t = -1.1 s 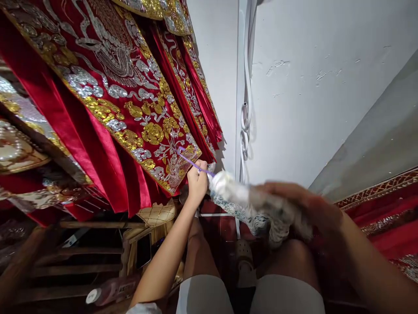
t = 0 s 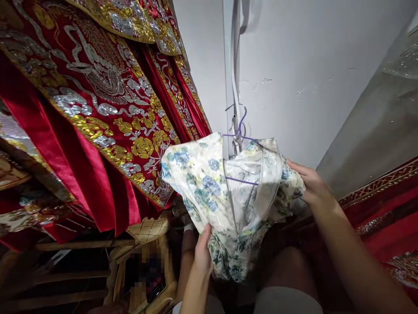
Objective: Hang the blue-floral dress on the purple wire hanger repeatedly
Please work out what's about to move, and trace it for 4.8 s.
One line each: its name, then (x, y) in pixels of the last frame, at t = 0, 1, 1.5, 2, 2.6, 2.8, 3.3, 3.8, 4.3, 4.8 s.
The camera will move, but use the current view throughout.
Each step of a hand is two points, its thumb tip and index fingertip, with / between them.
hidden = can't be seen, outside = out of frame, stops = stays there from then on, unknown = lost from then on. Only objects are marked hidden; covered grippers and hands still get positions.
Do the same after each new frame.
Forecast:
blue-floral white dress: (229, 205) (245, 202) (240, 199) (251, 192) (250, 193) (245, 195) (245, 204) (249, 187) (262, 196) (237, 252)
left hand: (206, 222)/(213, 212) (237, 245)/(239, 235) (242, 246)/(243, 232) (248, 242)/(247, 233) (254, 245)/(259, 243) (251, 229)/(257, 225) (239, 165)/(242, 167) (187, 181)/(187, 183) (219, 216)/(223, 216) (248, 218)/(253, 221)
right hand: (283, 159)/(276, 164) (246, 243)/(258, 267) (247, 233)/(256, 250) (250, 238)/(255, 252) (259, 158)/(263, 164) (253, 164)/(252, 170) (244, 177)/(243, 182) (238, 221)/(248, 235) (240, 230)/(247, 241) (238, 237)/(236, 226)

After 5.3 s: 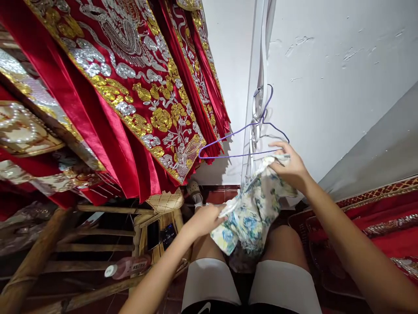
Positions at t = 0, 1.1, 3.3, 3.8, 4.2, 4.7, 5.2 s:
blue-floral white dress: (251, 214) (246, 183) (213, 217) (245, 188) (242, 185) (248, 176) (264, 172)
purple wire hanger: (256, 135) (277, 138) hidden (264, 134) stops
left hand: (227, 218)/(225, 221) (230, 150)/(235, 147) unknown
right hand: (269, 163)/(267, 152) (278, 173)/(278, 178) (271, 280)/(269, 193) (271, 221)/(261, 225) (267, 205)/(265, 214) (274, 210)/(279, 218) (258, 218)/(254, 225)

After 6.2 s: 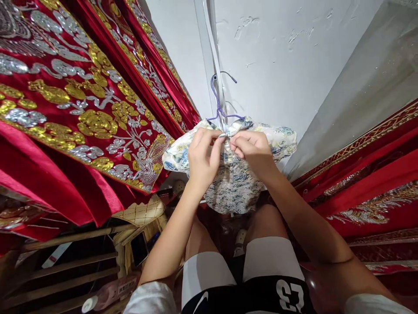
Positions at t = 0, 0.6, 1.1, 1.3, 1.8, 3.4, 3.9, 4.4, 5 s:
blue-floral white dress: (230, 167) (232, 167) (250, 179) (242, 204) (238, 194) (232, 175) (234, 170) (237, 162) (188, 231)
purple wire hanger: (221, 119) (221, 119) (221, 119) (221, 119) (221, 119) (221, 119) (221, 119) (208, 109) (168, 191)
left hand: (225, 137)/(226, 139) (180, 183)/(182, 179) (236, 204)/(241, 208) (231, 211)/(229, 189) (215, 208)/(214, 209) unknown
right hand: (231, 140)/(234, 153) (233, 195)/(236, 206) (241, 188)/(238, 196) (242, 185)/(235, 204) (242, 150)/(233, 144) (273, 135)/(275, 134) unknown

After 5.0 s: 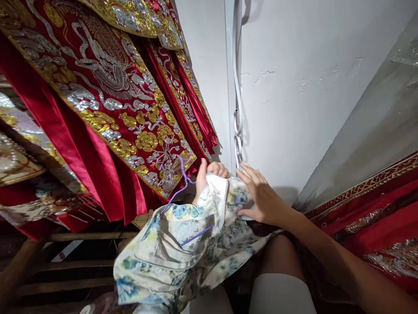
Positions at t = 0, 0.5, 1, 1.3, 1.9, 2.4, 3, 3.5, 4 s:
blue-floral white dress: (199, 244) (226, 205) (233, 187) (231, 189) (242, 182) (231, 189) (230, 192) (253, 183) (245, 183)
purple wire hanger: (189, 201) (243, 163) (248, 142) (240, 150) (243, 149) stops
right hand: (240, 208)/(235, 171) (279, 181)/(281, 176) (280, 169)/(284, 159) (268, 173)/(269, 156) (232, 208)/(220, 188) (241, 218)/(245, 232) (250, 217)/(257, 229) (246, 225)/(247, 236) (262, 147)/(258, 156)

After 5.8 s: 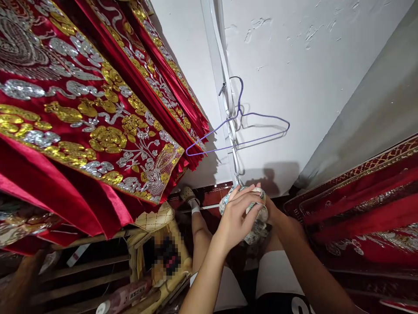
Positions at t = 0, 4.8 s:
blue-floral white dress: (253, 218) (219, 188)
left hand: (261, 206)/(264, 209) (228, 224)/(228, 212)
right hand: (256, 183)/(236, 196) (247, 207)/(251, 220)

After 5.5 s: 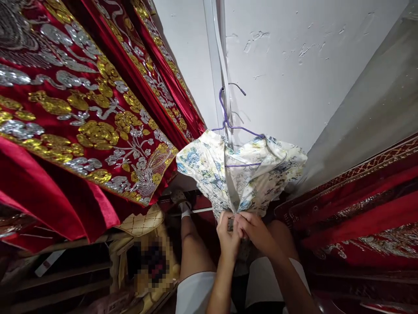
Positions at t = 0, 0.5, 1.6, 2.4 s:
blue-floral white dress: (238, 174) (245, 181) (244, 175) (238, 216)
left hand: (236, 218)/(238, 220) (251, 218)/(254, 224) (190, 186)/(191, 183) (239, 206)/(242, 191)
right hand: (234, 214)/(238, 227) (234, 146)/(230, 157) (247, 205)/(252, 220) (238, 196)/(229, 203)

